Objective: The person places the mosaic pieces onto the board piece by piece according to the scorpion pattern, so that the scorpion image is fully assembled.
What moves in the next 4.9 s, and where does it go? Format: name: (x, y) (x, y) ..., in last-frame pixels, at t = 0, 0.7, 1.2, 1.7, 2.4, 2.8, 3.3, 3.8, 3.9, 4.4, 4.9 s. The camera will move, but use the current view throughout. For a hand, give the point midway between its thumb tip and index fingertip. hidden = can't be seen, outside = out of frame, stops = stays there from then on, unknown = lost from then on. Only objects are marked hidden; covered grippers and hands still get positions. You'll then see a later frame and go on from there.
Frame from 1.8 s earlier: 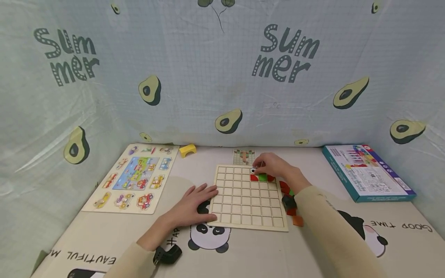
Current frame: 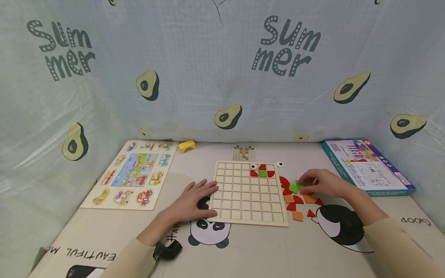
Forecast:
orange square tile: (303, 191) (304, 190) (305, 191) (304, 191) (284, 177) (263, 173) (251, 172) (247, 172) stops
right hand: (296, 186) (298, 189) (299, 191) (299, 193) (280, 177) (260, 175) (248, 173) (243, 173) (242, 173) (241, 174) (246, 170)

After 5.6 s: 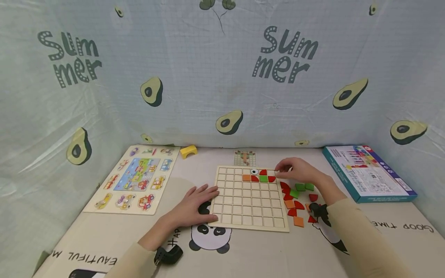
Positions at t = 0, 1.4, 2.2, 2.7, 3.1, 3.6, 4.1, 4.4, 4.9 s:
red quarter-circle tile: (284, 185) (284, 184) (284, 187) (284, 189) (284, 189) (284, 188) (274, 179) (263, 176) (252, 173)
right hand: (273, 174) (278, 186) (279, 189) (279, 191) (280, 191) (280, 189) (270, 181) (260, 178) (248, 173)

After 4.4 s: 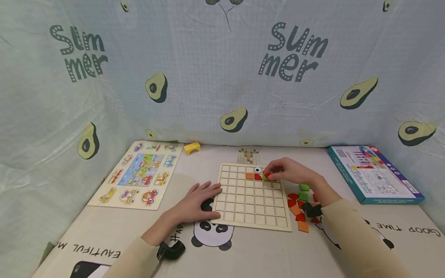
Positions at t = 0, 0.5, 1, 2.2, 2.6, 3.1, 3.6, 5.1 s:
red quarter-circle tile: (267, 175) (255, 171) (247, 173) (241, 177) stops
right hand: (263, 176) (252, 171) (243, 172) (238, 175) (238, 175) (248, 166) (268, 161) (280, 168)

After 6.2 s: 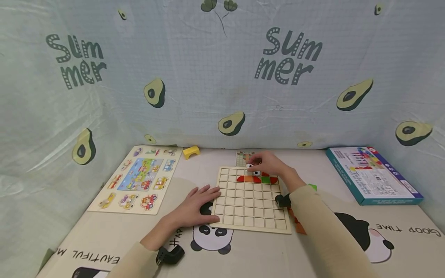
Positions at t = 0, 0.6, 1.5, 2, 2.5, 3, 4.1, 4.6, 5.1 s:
round white eye tile: (250, 167) (243, 169) stops
right hand: (245, 168) (237, 171) (237, 172) (238, 170) (246, 167) (264, 170) (284, 194) (287, 199) (289, 199)

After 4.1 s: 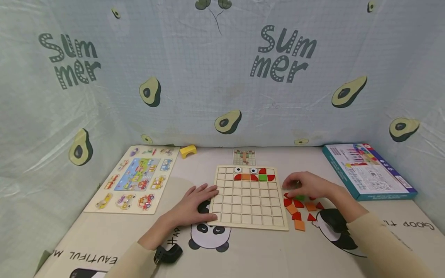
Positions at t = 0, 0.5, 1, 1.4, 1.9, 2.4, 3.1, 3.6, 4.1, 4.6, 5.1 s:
red quarter-circle tile: (288, 195) (289, 196) (289, 196) (290, 196) (289, 193) (275, 184) (251, 170) (243, 169) (235, 166) (232, 167) (230, 169)
right hand: (281, 192) (284, 197) (286, 197) (286, 197) (285, 194) (270, 184) (247, 170) (240, 168) (232, 165) (229, 166) (226, 168)

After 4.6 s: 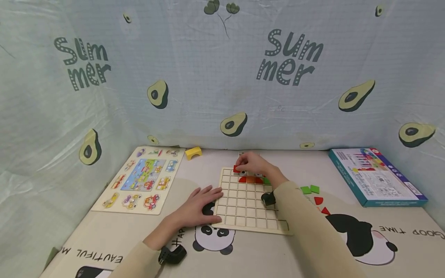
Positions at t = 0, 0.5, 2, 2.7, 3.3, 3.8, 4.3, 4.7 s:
right hand: (233, 169) (231, 170) (231, 172) (232, 173) (231, 173) (235, 171) (249, 172) (268, 175)

